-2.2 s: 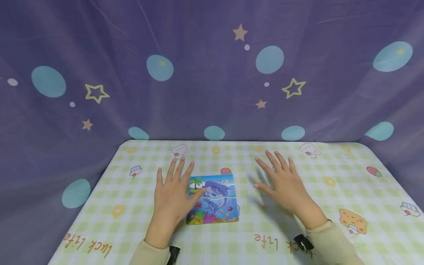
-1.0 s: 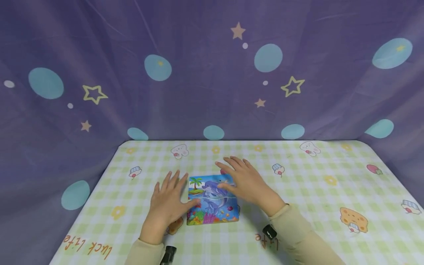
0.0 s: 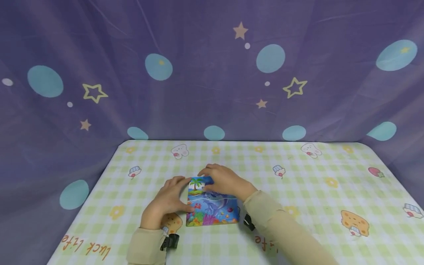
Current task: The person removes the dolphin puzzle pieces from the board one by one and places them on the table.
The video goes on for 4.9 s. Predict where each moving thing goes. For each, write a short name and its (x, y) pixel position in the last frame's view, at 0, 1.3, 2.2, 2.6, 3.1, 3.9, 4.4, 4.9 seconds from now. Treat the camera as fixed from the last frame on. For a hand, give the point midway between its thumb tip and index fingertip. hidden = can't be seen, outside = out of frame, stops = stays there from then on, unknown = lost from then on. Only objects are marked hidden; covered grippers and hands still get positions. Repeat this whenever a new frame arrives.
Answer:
puzzle piece with palm tree: (195, 185) (196, 186) (196, 184) (198, 183) (201, 180) (215, 175) (229, 169) (239, 165)
right hand: (195, 183) (192, 186) (193, 183) (194, 181) (198, 177) (210, 169) (225, 163) (235, 158)

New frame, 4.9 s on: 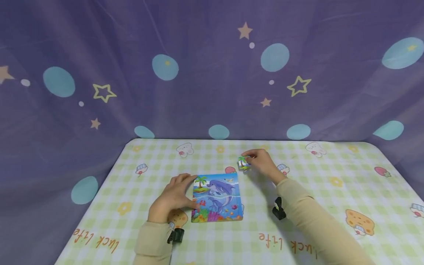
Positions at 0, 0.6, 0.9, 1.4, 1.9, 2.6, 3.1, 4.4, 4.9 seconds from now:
right hand: (240, 157) (242, 159) (243, 159) (235, 159) (223, 164) (210, 176) (208, 183) stops

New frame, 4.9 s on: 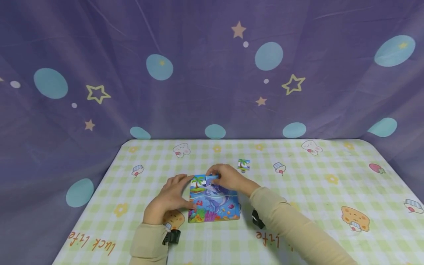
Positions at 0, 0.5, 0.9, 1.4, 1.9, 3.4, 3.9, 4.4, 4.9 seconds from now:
puzzle piece with dolphin head: (211, 180) (212, 180) (213, 180) (215, 177) (223, 172) (257, 161) (259, 163) stops
right hand: (203, 180) (204, 179) (206, 179) (208, 174) (216, 167) (252, 158) (254, 160) (255, 160) (243, 162)

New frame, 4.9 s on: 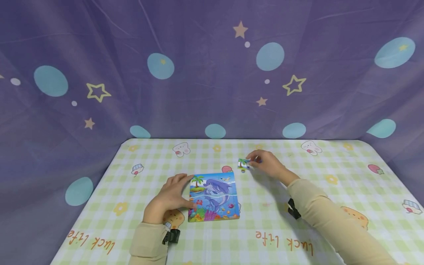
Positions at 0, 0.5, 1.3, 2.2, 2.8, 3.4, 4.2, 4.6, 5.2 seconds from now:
puzzle piece with dolphin back and sky: (227, 182) (227, 182) (226, 181) (225, 181) (225, 181) (225, 180) (243, 173) (257, 168) (278, 166)
right hand: (243, 162) (226, 173) (217, 183) (218, 183) (218, 182) (218, 175) (239, 166) (254, 161) (274, 158)

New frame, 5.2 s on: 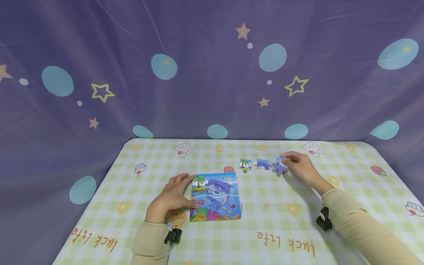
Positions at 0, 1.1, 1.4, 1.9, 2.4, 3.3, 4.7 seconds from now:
right hand: (276, 158) (275, 160) (275, 161) (274, 159) (260, 161) (222, 172) (195, 191)

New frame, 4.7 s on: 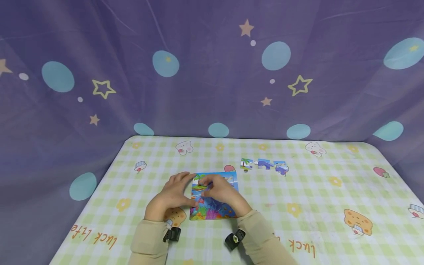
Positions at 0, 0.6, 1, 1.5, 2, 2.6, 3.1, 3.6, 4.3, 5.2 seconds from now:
puzzle piece with blue water: (198, 195) (199, 194) (199, 194) (201, 192) (207, 188) (225, 179) (239, 177) (248, 178) stops
right hand: (195, 190) (195, 194) (196, 192) (197, 189) (203, 184) (223, 174) (237, 169) (245, 171) (245, 173) (239, 168)

